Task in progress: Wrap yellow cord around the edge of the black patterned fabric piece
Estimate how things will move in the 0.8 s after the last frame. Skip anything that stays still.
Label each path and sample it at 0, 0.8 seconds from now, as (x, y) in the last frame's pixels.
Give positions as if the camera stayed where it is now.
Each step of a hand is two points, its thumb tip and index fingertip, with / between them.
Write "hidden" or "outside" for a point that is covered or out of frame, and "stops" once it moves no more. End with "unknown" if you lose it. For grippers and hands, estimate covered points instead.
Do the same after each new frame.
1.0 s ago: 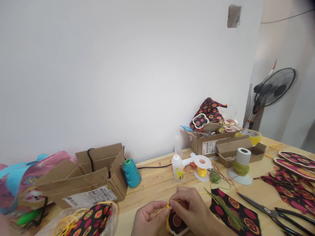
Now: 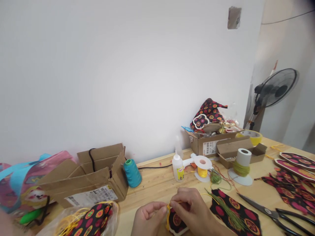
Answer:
right hand: (173, 200)/(173, 212) (173, 203)/(175, 218)

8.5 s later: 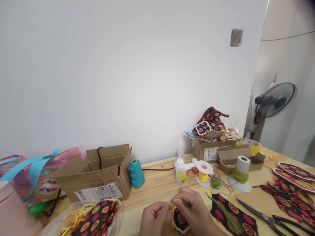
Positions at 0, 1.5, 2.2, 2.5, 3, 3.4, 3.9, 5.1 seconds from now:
left hand: (173, 202)/(177, 208) (175, 204)/(176, 207) (175, 202)/(174, 202) (174, 203)/(174, 202) (173, 204)/(174, 203) (173, 205)/(172, 203) (173, 205)/(172, 205) (172, 204)/(173, 205)
right hand: (174, 197)/(172, 208) (177, 189)/(179, 199) (175, 198)/(172, 207) (175, 198)/(173, 208) stops

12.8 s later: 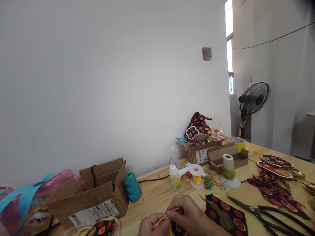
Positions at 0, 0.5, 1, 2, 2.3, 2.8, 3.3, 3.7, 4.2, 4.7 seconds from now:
right hand: (169, 214)/(167, 217) (170, 204)/(170, 212) (170, 203)/(171, 211) (170, 201)/(172, 208) (171, 202)/(172, 209) (171, 201)/(172, 207) (170, 207)/(168, 208) (169, 208)/(171, 216) (169, 208)/(171, 216) (171, 205)/(172, 213)

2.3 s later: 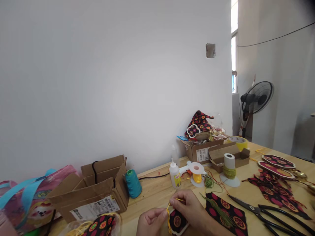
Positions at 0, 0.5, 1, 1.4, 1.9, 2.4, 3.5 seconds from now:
right hand: (171, 199)/(172, 206) (171, 198)/(172, 204) (170, 204)/(168, 205) (169, 204)/(171, 212) stops

